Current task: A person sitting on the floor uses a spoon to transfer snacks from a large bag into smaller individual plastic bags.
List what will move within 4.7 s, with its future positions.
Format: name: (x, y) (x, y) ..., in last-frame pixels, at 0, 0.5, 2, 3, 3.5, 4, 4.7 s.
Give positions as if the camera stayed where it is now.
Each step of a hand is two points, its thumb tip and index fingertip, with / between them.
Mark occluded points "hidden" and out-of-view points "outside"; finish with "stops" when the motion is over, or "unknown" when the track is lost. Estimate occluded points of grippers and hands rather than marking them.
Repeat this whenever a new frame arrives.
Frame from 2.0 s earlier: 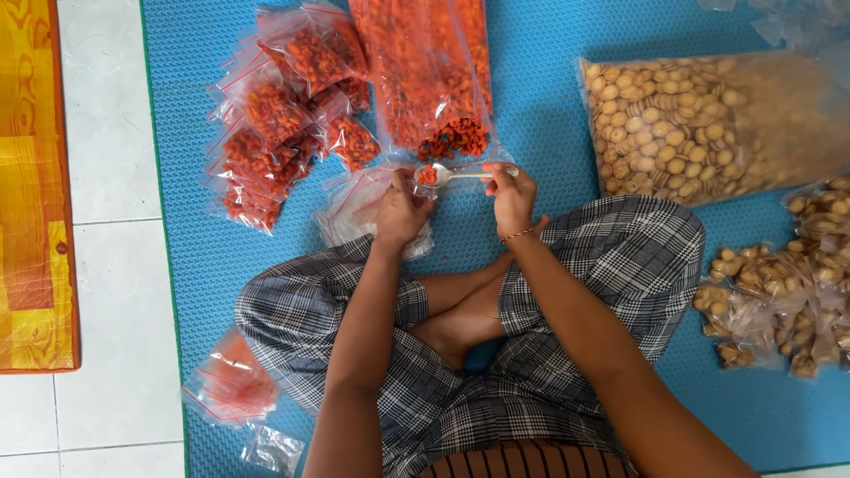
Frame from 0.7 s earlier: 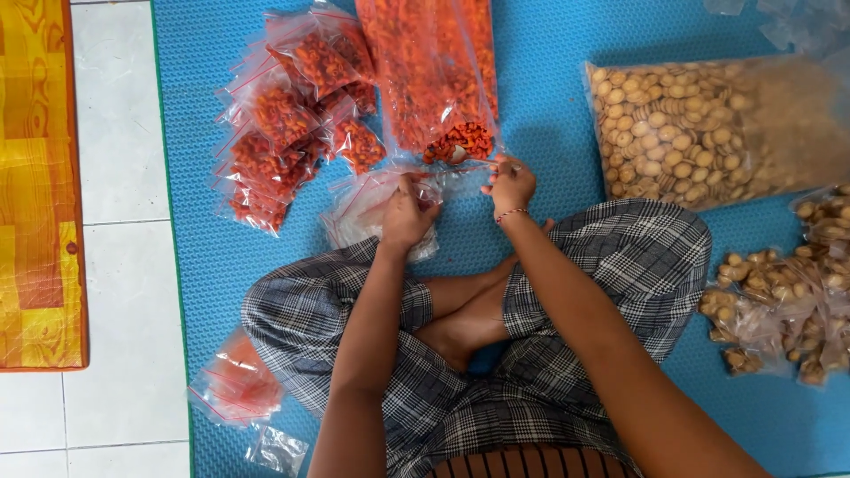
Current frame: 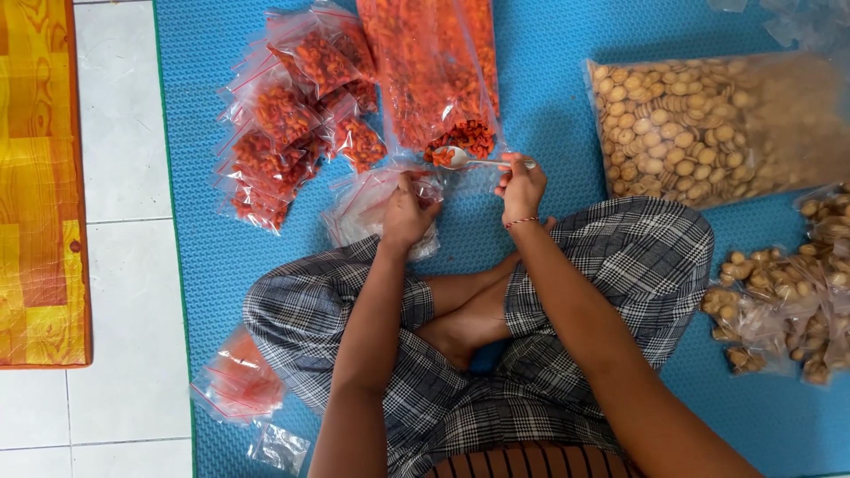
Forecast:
metal spoon: (475, 162) (451, 183) (460, 171) (454, 165) (465, 168) (459, 169) (445, 166)
left hand: (442, 207)/(417, 181) (442, 205)/(416, 180) (438, 203)/(411, 179) (438, 203)/(413, 180) (439, 201)/(412, 178) (435, 194)/(413, 171) (449, 177)/(420, 160)
right hand: (521, 155)/(506, 156) (465, 178)/(456, 183) (494, 158)/(483, 162) (491, 165)/(480, 161) (513, 150)/(496, 156) (499, 156)/(485, 163) (436, 208)/(445, 180)

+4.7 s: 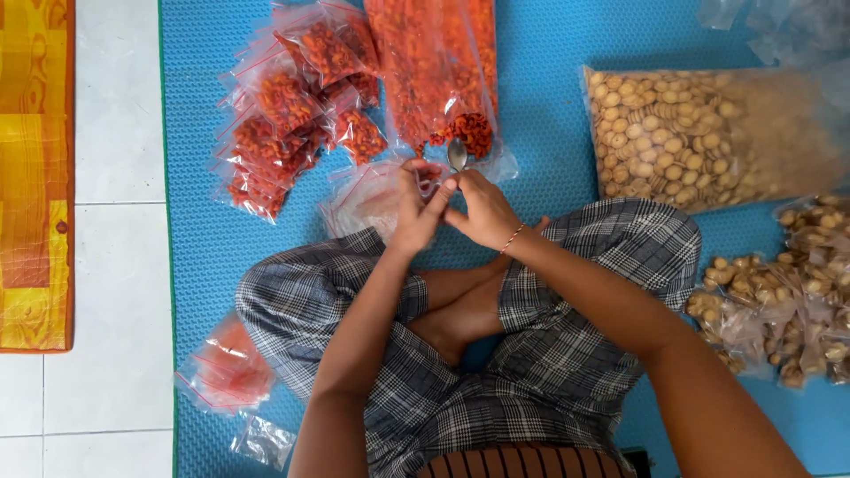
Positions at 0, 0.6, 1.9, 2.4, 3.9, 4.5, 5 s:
metal spoon: (458, 169) (479, 141) stops
small clear zip bag: (432, 186) (452, 173) (451, 178) (452, 183) (450, 194) stops
left hand: (453, 181)/(425, 163) (456, 205)/(439, 172) (448, 210)/(440, 185) (437, 178)/(440, 184) (438, 180)/(439, 180) (446, 182)/(446, 182) (447, 184)/(447, 184)
right hand: (439, 211)/(449, 184) (466, 167)/(467, 160) (463, 167)/(469, 149) (465, 168)/(466, 160) (459, 182)/(459, 176) stops

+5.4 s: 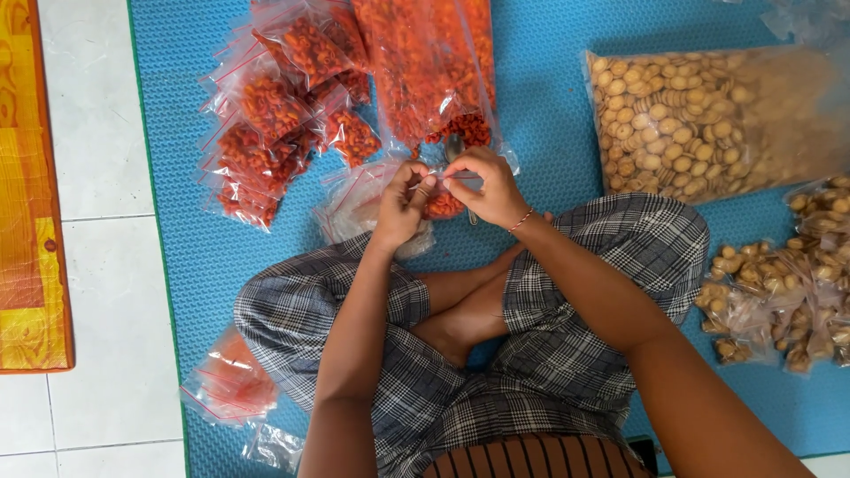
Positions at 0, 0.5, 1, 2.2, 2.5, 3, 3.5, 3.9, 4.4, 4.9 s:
small clear zip bag: (444, 195) (444, 195) (440, 193) (437, 178) (445, 174) (390, 207) (351, 117) stops
small clear zip bag: hidden hidden hidden hidden hidden hidden hidden hidden (388, 189) (423, 200)
left hand: (434, 177)/(432, 177) (427, 175)/(427, 175) (415, 169)/(415, 169) (392, 159)/(395, 159) (433, 175)/(422, 168) (401, 213)/(390, 193) (361, 169)/(333, 153) (355, 186)/(353, 180) (384, 202)/(370, 197) (431, 200)/(440, 184)
right hand: (448, 180)/(447, 177) (451, 177)/(449, 164) (456, 171)/(456, 164) (443, 189)/(446, 176) (450, 175)/(453, 175) (457, 200)/(464, 188) (464, 196)/(477, 193) (463, 191)/(476, 190) (471, 193)/(479, 191) (445, 185)/(452, 176)

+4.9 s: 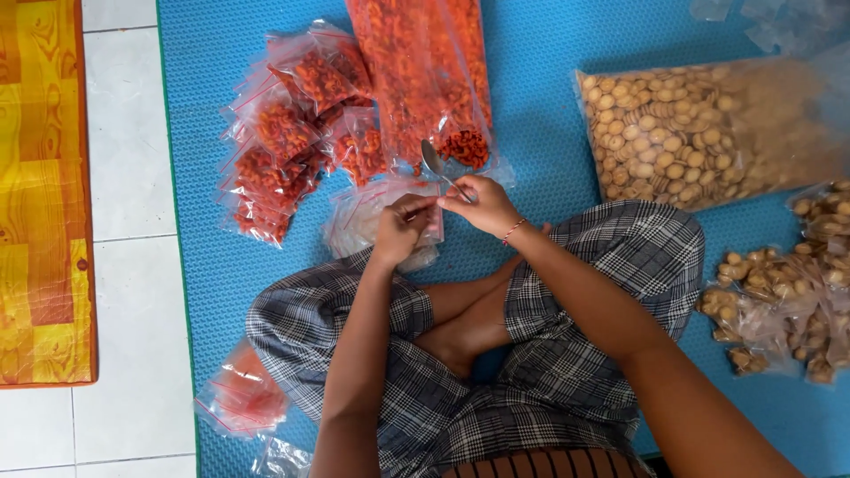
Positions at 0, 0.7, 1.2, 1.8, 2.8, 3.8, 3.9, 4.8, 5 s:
metal spoon: (445, 177) (448, 171) (438, 181) (429, 188) (483, 175) (474, 176) (473, 174) (466, 178) (464, 184)
small clear zip bag: (422, 216) (436, 207) (441, 210) (439, 216) (424, 207) stops
left hand: (430, 216)/(437, 200) (473, 238)/(427, 176) (461, 234)/(433, 185) (467, 236)/(440, 199) (438, 228)/(425, 204) (447, 227)/(433, 198) (444, 224)/(428, 201) stops
right hand: (443, 202)/(450, 193) (450, 207)/(447, 197) (439, 220)/(441, 201) (434, 220)/(441, 210) (496, 192)/(496, 193) (490, 191)/(486, 195) (490, 191)/(487, 195) (485, 190)/(477, 186) (485, 195)/(477, 190)

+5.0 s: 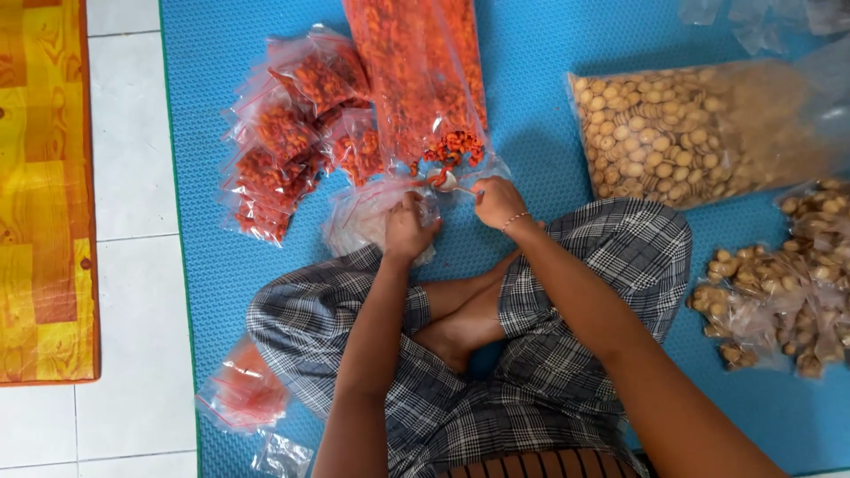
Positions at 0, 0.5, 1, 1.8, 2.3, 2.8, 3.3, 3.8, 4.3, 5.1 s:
metal spoon: (460, 187) (440, 210) (476, 187) (461, 178) (441, 207) (458, 180) (457, 178) (456, 185) (454, 188) (448, 178)
right hand: (481, 198)/(472, 193) (459, 221)/(453, 219) (490, 194)/(489, 201) (482, 191)/(474, 188) (461, 214)/(453, 212) (471, 188)/(465, 189) (474, 188)/(464, 183) (480, 192)/(472, 188) (478, 196)/(471, 190) (467, 176)/(466, 177)

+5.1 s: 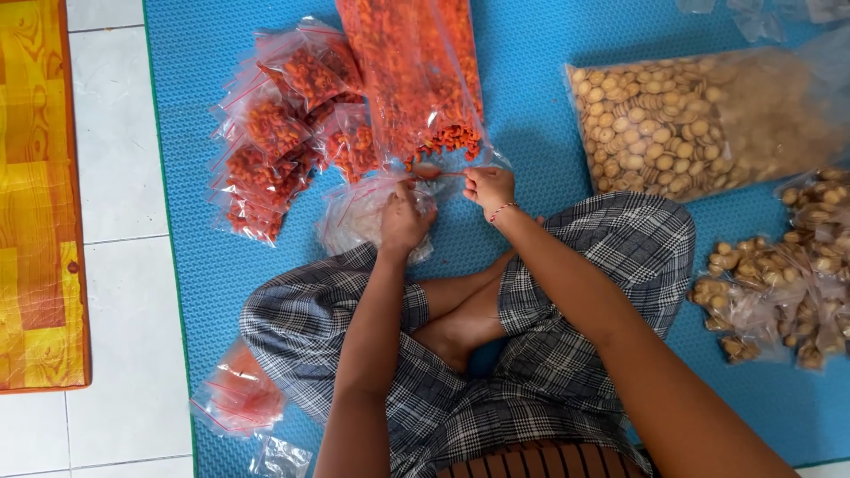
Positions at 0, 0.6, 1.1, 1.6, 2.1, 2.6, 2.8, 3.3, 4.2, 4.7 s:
metal spoon: (449, 173) (450, 161) (450, 161) (452, 162) (456, 162) (454, 165) (449, 167) (450, 163) (458, 153) (449, 159)
right hand: (468, 170)/(467, 171) (466, 161)/(467, 159) (477, 150)/(468, 156) (492, 140)/(474, 151) (483, 146)/(474, 152) (482, 150)/(472, 156) (471, 154)/(463, 160) (483, 148)/(467, 155) stops

